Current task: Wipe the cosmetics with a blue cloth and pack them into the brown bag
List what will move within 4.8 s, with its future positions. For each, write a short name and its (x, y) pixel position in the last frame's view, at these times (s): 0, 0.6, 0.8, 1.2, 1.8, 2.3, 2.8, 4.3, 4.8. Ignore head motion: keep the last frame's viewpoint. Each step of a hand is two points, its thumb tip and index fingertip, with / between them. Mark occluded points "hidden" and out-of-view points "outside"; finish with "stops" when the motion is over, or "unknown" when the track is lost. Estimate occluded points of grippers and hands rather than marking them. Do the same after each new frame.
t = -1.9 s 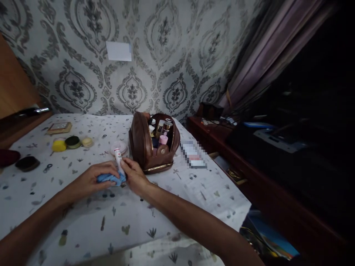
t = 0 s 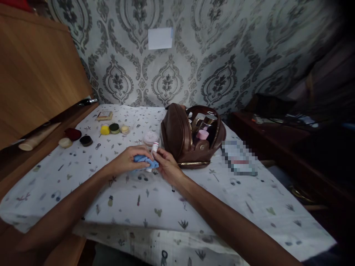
blue cloth: (146, 161) (137, 159) (135, 151) (147, 168) (139, 163) (141, 162) (148, 159) hidden hidden
white cosmetic tube: (153, 154) (150, 162) (150, 164) (159, 149) (158, 153) (149, 160) (175, 159) (204, 125) (198, 128)
brown cosmetic bag: (192, 137) (192, 137) (192, 137) (192, 137) (192, 137) (192, 137) (192, 137) (199, 132) (199, 132)
left hand: (152, 165)/(154, 163) (146, 156)/(146, 154) (142, 144)/(140, 144) (149, 150)/(151, 151) (149, 148)/(147, 151) (150, 152)/(144, 158) (158, 146)/(157, 149) (179, 151)/(194, 141) (181, 151)/(192, 143)
right hand: (152, 152)/(152, 153) (150, 155)/(146, 157) (148, 157)/(145, 160) (157, 149)/(162, 148) (154, 154)/(152, 154) (146, 166)/(150, 166) (171, 164)/(173, 165) (204, 128)/(199, 119) (192, 134)/(189, 136)

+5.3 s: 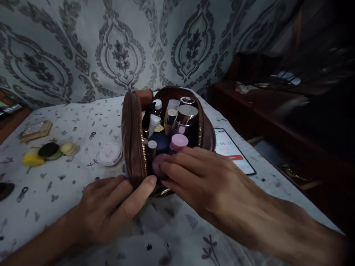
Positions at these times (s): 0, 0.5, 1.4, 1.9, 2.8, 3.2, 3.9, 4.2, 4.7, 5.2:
blue cloth: hidden hidden (101, 169) (70, 207) (45, 227) (58, 218) (40, 224) (62, 209) (53, 192) (49, 197)
round pink compact: (109, 154) (109, 154) (111, 156) (91, 188) (85, 200) (90, 201) (92, 196) (90, 194) (82, 210) (89, 206)
brown cosmetic bag: (166, 142) (166, 140) (157, 147) stops
left hand: (134, 198)/(153, 178) (141, 197)/(159, 178) (112, 163)/(110, 144) (64, 189)/(90, 169) (64, 248)/(83, 188) (83, 231)/(87, 190) (47, 218)/(67, 190) (63, 212)/(80, 175) (43, 182)/(53, 171) (57, 221)/(69, 168)
right hand: (171, 176)/(164, 186) (189, 200)/(167, 194) (90, 212)/(94, 207) (65, 219)/(86, 186) (65, 233)/(89, 186) (69, 220)/(95, 194) (60, 241)/(90, 185) (62, 229)/(91, 191) (56, 239)/(84, 207) (62, 229)/(87, 204)

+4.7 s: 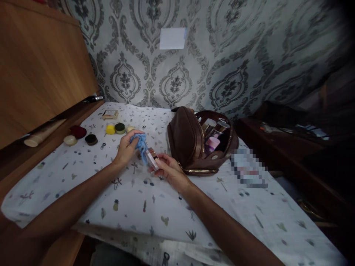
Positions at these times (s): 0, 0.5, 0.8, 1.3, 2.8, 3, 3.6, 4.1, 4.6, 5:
blue cloth: (141, 145) (147, 144) (147, 142) (146, 145) (147, 145) (150, 149) (149, 146) (149, 144) (154, 156) (161, 156)
round pink compact: (153, 160) (156, 159) (155, 159) (154, 158) (157, 155) (158, 156) (156, 156) (154, 156) (160, 159) (163, 155)
left hand: (141, 137)/(143, 134) (156, 153)/(154, 135) (152, 146)/(151, 137) (151, 144)/(151, 142) (151, 146)/(157, 141) (154, 150)/(161, 146) (152, 147)/(158, 143) (151, 145)/(156, 142) (155, 159)/(165, 154) (155, 163)/(167, 157)
right hand: (156, 159)/(154, 158) (158, 157)/(156, 157) (158, 157)/(157, 157) (156, 158)/(155, 151) (154, 160)/(156, 154) (155, 160)/(157, 149) (151, 165)/(155, 151) (153, 166)/(158, 146) (153, 164)/(161, 152) (158, 161)/(163, 150)

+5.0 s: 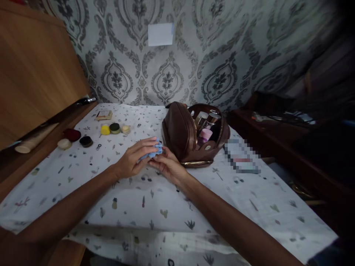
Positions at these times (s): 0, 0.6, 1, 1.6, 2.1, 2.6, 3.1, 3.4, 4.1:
blue cloth: (155, 151) (153, 151) (144, 147) (141, 150) (142, 145) (141, 145) (142, 146) (153, 154) (141, 151)
round pink compact: (158, 150) (164, 143) (153, 152) (157, 150) (154, 151) (147, 164) (151, 152) (156, 145) (152, 150)
left hand: (150, 158)/(161, 151) (147, 156)/(159, 150) (146, 147)/(151, 142) (146, 143)/(147, 146) (145, 146)/(148, 139) (144, 144)/(148, 138) (147, 149)/(152, 143) (151, 159)/(158, 155) (154, 160)/(152, 139)
right hand: (153, 156)/(158, 146) (170, 138)/(160, 143) (155, 153)/(152, 147) (150, 157)/(159, 145) (160, 143)/(154, 149) (150, 163)/(142, 157) (157, 148)/(152, 148) (163, 143)/(157, 143) (155, 151)/(154, 140)

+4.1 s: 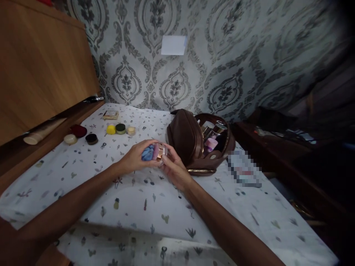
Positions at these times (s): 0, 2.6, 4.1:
blue cloth: (148, 154) (193, 141) (187, 135)
round pink compact: (159, 154) (240, 147) (219, 146)
brown cosmetic bag: (200, 142) (211, 141) (206, 143)
left hand: (160, 163)/(160, 142) (188, 146)/(210, 143) (179, 138)/(199, 141)
right hand: (163, 154)/(162, 144) (248, 146)/(242, 143) (222, 139)/(214, 135)

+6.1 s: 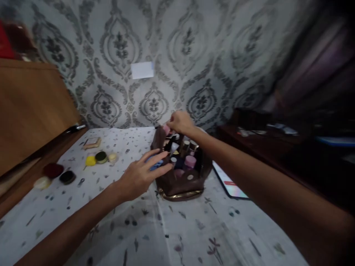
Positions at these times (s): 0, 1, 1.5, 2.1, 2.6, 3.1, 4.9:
blue cloth: (156, 165) (157, 165) (158, 165) (158, 164) (159, 166) (158, 173) (95, 146)
round pink compact: (166, 129) (173, 125) (185, 151) (186, 158) (180, 167) (182, 167) (182, 170)
tan rectangular makeup palette: (92, 143) (92, 143) (92, 143) (92, 143) (92, 143) (92, 143) (102, 141)
left hand: (150, 168)/(171, 166) (155, 169)/(174, 167) (157, 170)/(175, 166) (157, 170)/(175, 166) (158, 170)/(177, 166) (154, 173)/(172, 163) (104, 144)/(98, 139)
right hand: (170, 122)/(171, 122) (179, 117)/(177, 118) (187, 141)/(184, 141) (189, 149)/(186, 149) (176, 161)/(176, 163) (182, 172)/(179, 168) (125, 200)/(124, 200)

